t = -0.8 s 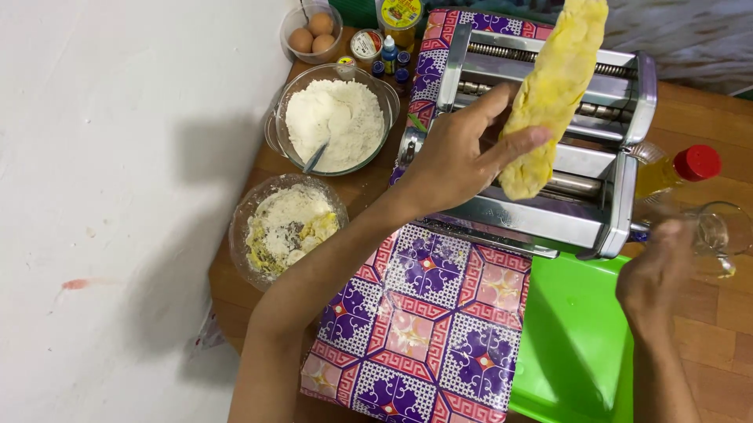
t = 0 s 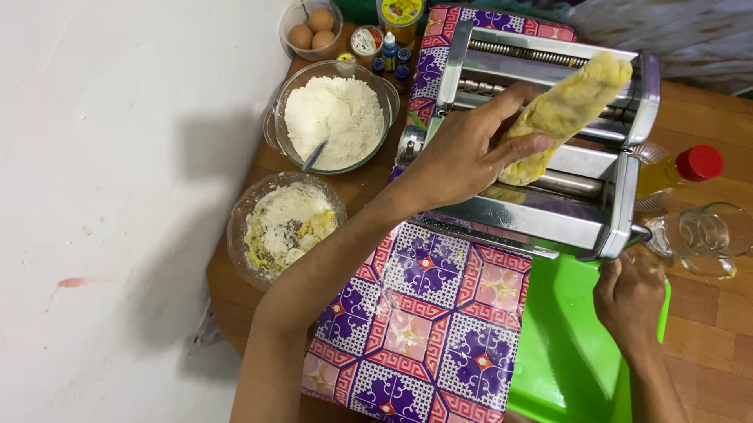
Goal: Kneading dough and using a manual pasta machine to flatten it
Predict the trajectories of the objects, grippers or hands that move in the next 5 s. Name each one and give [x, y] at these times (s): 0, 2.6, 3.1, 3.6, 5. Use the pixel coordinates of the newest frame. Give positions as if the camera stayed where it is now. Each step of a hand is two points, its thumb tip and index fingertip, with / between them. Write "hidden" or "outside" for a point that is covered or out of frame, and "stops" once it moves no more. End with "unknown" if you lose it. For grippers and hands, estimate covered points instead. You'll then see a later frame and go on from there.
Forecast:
yellow dough strip: [562, 115] [565, 124] [560, 122] [559, 128] [551, 134]
metal pasta machine crank handle: [637, 239] hidden hidden [707, 172] [632, 204]
left hand: [546, 140]/[546, 109] [546, 166]/[543, 128] [541, 166]/[544, 124] [545, 171]/[541, 129] [552, 166]/[544, 130]

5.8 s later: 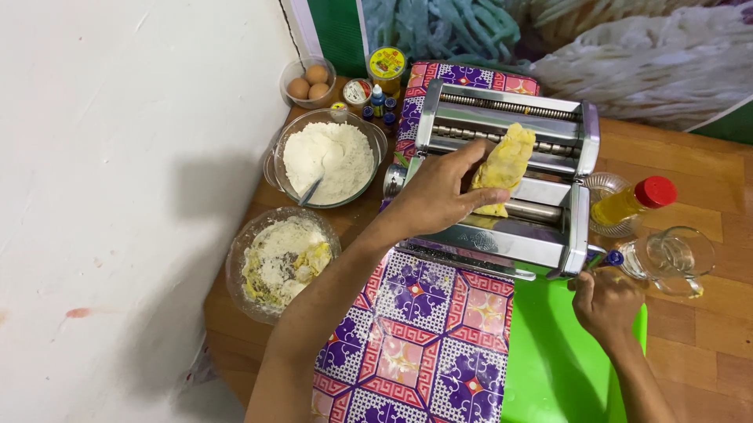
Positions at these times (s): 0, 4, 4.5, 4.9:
yellow dough strip: [504, 167] [505, 184] stops
metal pasta machine crank handle: [592, 262] hidden hidden [661, 198]
left hand: [507, 195]/[496, 166] [510, 199]/[511, 164] stops

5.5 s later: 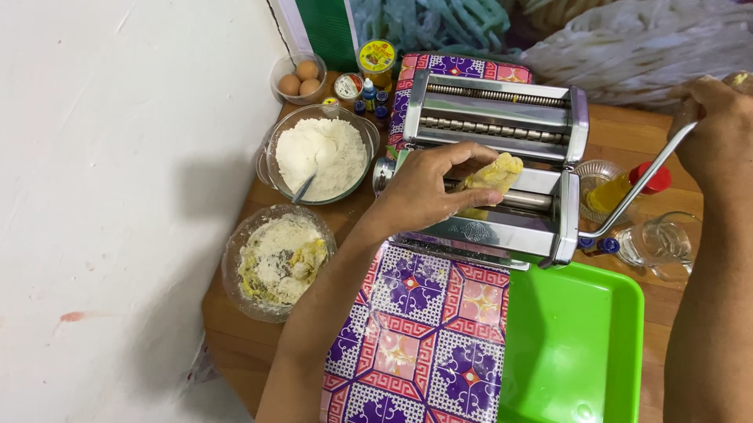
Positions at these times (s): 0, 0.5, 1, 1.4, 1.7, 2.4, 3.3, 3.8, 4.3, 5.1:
metal pasta machine crank handle: [644, 180] [622, 188] [614, 188] [598, 208] [591, 238] [591, 265] [634, 299] stops
left hand: [498, 198]/[497, 161] [499, 198]/[499, 162] [496, 193]/[492, 169] [492, 186]/[496, 157] [491, 185]/[494, 154] [494, 188]/[496, 162] [494, 192]/[507, 165] [501, 189]/[508, 164] [502, 191]/[501, 178] [504, 192]/[500, 181]
right hand: [694, 104]/[672, 98] [651, 110]/[638, 108] [623, 133]/[618, 122] [589, 180]/[600, 175] [583, 231]/[584, 206] [571, 283]/[589, 321] [699, 307]/[688, 344] unknown

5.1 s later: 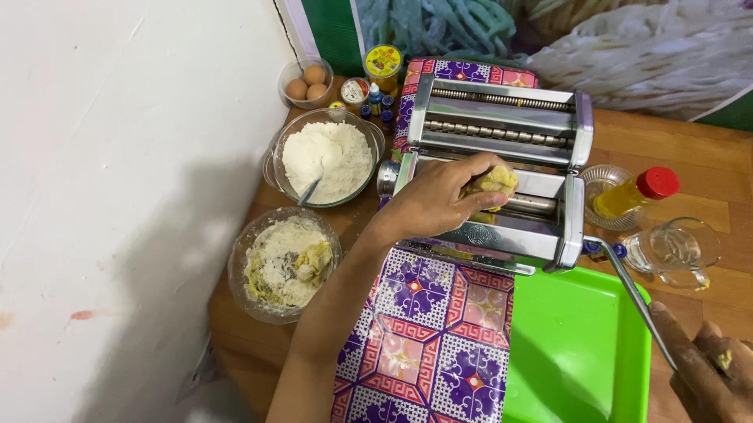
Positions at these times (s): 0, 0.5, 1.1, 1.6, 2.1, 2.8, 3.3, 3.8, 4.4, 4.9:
metal pasta machine crank handle: [639, 302] [660, 272] [686, 235] [673, 207] [651, 190] [622, 195] [605, 204] [586, 238] [585, 248] [594, 282]
left hand: [506, 194]/[503, 183] [505, 196]/[512, 177] [507, 201]/[515, 187] [511, 199]/[512, 189] [509, 195]/[526, 173] [511, 205]/[516, 195] [509, 208]/[518, 186] [509, 204]/[516, 182] [506, 198]/[513, 178] [503, 197]/[510, 188]

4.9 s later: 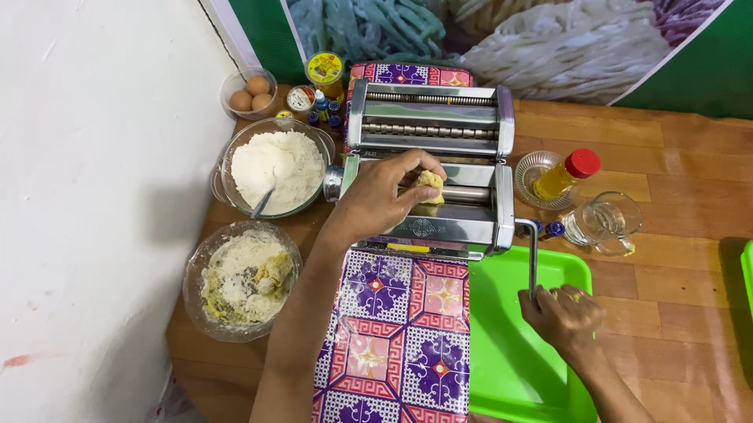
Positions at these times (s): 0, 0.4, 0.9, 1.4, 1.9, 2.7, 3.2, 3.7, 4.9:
metal pasta machine crank handle: [533, 258] [547, 276] [563, 272] [564, 273] [556, 275] [594, 255] [595, 200] [576, 178] [539, 179]
right hand: [535, 283]/[541, 308] [575, 307]/[580, 344] [623, 294]/[633, 352] [646, 293]/[635, 346] [614, 301]/[613, 345] [671, 225]/[679, 292] [667, 132]/[690, 190] [648, 111]/[655, 136] [554, 127]/[558, 124]

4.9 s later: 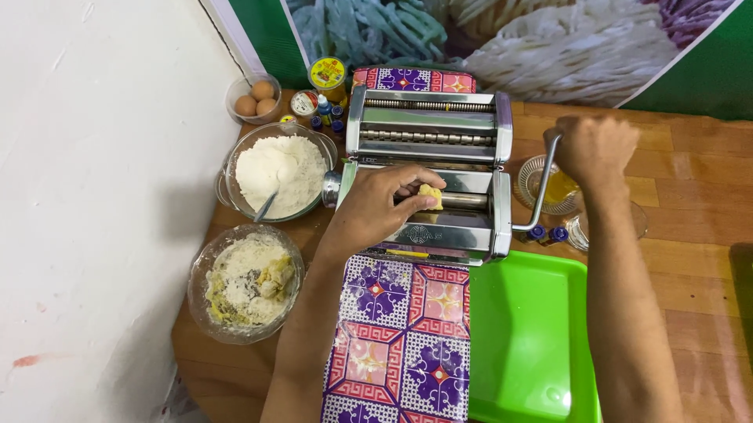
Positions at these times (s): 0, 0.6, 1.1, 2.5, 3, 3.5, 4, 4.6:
metal pasta machine crank handle: [544, 184] [526, 230] [528, 255] [567, 283] [603, 252] [595, 196] [587, 190] [569, 184]
left hand: [436, 197]/[443, 187] [435, 205]/[444, 194] [435, 204]/[441, 193] [399, 164]/[405, 157] [406, 169]/[411, 162] [412, 221]/[413, 215] [398, 256]/[387, 234] [409, 252]/[392, 271]
right hand: [558, 131]/[563, 129] [525, 234]/[524, 222] [524, 276]/[535, 288] [616, 322]/[632, 325] [655, 258]/[674, 285] [684, 132]/[682, 179] [664, 101]/[666, 153] [622, 126]/[613, 117]

